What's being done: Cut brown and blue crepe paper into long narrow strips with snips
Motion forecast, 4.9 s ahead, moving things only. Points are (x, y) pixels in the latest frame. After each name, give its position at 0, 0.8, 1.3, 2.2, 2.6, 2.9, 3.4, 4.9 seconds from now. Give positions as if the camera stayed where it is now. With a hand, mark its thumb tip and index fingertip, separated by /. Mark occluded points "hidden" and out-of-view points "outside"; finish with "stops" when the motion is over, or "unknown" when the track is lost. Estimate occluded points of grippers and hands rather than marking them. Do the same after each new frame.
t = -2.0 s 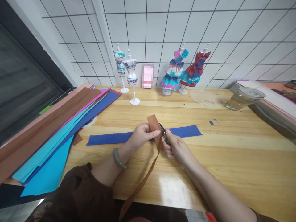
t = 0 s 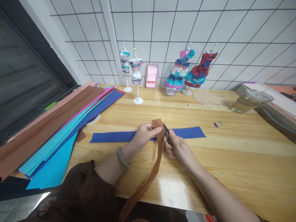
brown crepe paper strip: (157, 166) (158, 166) (157, 161) (158, 159) (160, 159) (161, 158) (155, 160) (139, 144)
black and yellow snips: (167, 134) (167, 134) (168, 134) (168, 134) (168, 134) (168, 134) (179, 132) (249, 161)
left hand: (163, 129)/(165, 130) (161, 127)/(163, 127) (162, 128)/(165, 130) (164, 129)/(165, 131) (164, 130)/(166, 132) (164, 131)/(165, 133) (157, 124)/(158, 123) (102, 91)/(105, 90)
right hand: (169, 129)/(166, 141) (169, 129)/(166, 141) (170, 128)/(166, 141) (169, 129)/(167, 141) (171, 128)/(167, 141) (170, 128)/(168, 141) (182, 124)/(171, 133) (145, 150)/(143, 149)

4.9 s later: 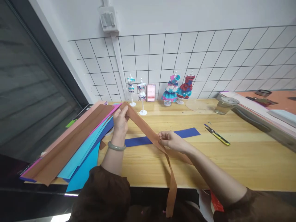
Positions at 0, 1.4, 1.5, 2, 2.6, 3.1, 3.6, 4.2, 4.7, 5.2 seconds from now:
brown crepe paper strip: (155, 139) (134, 150) (138, 146) (145, 130) (149, 120) (151, 123) (153, 123) (151, 124) stops
blue crepe paper strip: (146, 140) (146, 140) (146, 140) (146, 140) (146, 140) (146, 140) (146, 140) (146, 140) (151, 135) (155, 131)
left hand: (128, 107)/(128, 107) (111, 87)/(111, 88) (107, 90)/(108, 91) (106, 111)/(104, 109) (114, 120)/(112, 119) (120, 123)/(116, 122) (121, 124)/(118, 122) (122, 126)/(122, 120) (139, 141)/(136, 137) (133, 134)/(136, 130)
right hand: (160, 143)/(158, 143) (134, 155)/(134, 160) (140, 155)/(140, 161) (171, 144)/(172, 149) (181, 119)/(183, 122) (184, 120)/(186, 121) (186, 121)/(188, 121) (180, 130)/(178, 126) (180, 133)/(182, 134) (189, 131)/(187, 130)

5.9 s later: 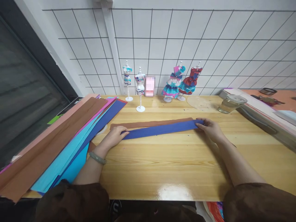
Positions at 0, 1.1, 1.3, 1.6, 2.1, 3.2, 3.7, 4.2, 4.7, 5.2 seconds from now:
blue crepe paper strip: (160, 129) (150, 130) (151, 130) (155, 132) (155, 117) (152, 127) stops
black and yellow snips: (218, 133) (218, 133) (218, 133) (219, 133) (221, 133) (172, 143) (171, 144) (173, 141) stops
left hand: (129, 132)/(130, 133) (136, 160)/(136, 161) (139, 157)/(140, 156) (141, 160)/(150, 151) (167, 133)/(160, 110) (155, 125)/(152, 121) (155, 124)/(153, 121) (158, 127)/(154, 121) (160, 129)/(157, 122) (161, 133)/(160, 124)
right hand: (195, 124)/(196, 119) (167, 99)/(170, 93) (166, 109)/(170, 100) (201, 124)/(200, 118) (227, 144)/(224, 142) (173, 138)/(168, 149) (171, 139)/(168, 149) (173, 136)/(169, 146) (175, 135)/(170, 143) (174, 137)/(170, 146)

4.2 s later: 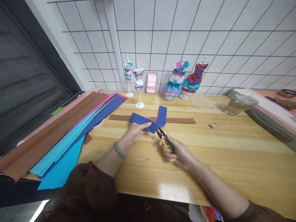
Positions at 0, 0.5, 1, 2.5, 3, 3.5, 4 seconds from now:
left hand: (152, 124)/(150, 118) (154, 127)/(153, 120) (154, 130)/(155, 121) (155, 136)/(157, 124) (154, 136)/(156, 123) (158, 139)/(160, 125) (158, 139)/(160, 125)
right hand: (167, 135)/(161, 144) (168, 133)/(163, 142) (167, 135)/(162, 145) (165, 138)/(166, 148) stops

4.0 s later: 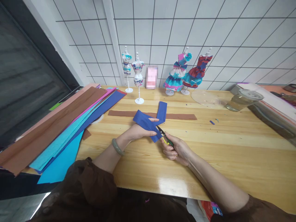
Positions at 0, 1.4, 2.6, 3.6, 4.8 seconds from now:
left hand: (157, 134)/(159, 120) (158, 131)/(158, 123) (157, 133)/(160, 125) (158, 135)/(161, 127) (156, 126)/(158, 122)
right hand: (165, 133)/(164, 143) (166, 131)/(168, 144) (167, 131)/(172, 145) (167, 132)/(169, 145) (168, 131)/(168, 142)

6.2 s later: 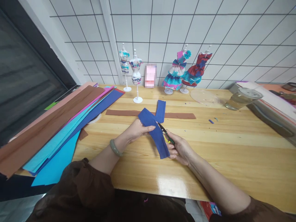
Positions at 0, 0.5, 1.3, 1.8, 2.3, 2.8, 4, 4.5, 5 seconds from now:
blue crepe paper strip: (147, 117) (147, 117) (149, 118) (149, 119) (149, 120) (150, 121) (149, 120) (151, 123) (151, 122)
left hand: (155, 128)/(157, 122) (156, 129)/(157, 122) (159, 132)/(160, 125) (159, 132)/(160, 124) (160, 134)/(161, 126) (161, 134)/(161, 126) (158, 129)/(158, 124) (160, 132)/(162, 126) (160, 132)/(161, 125)

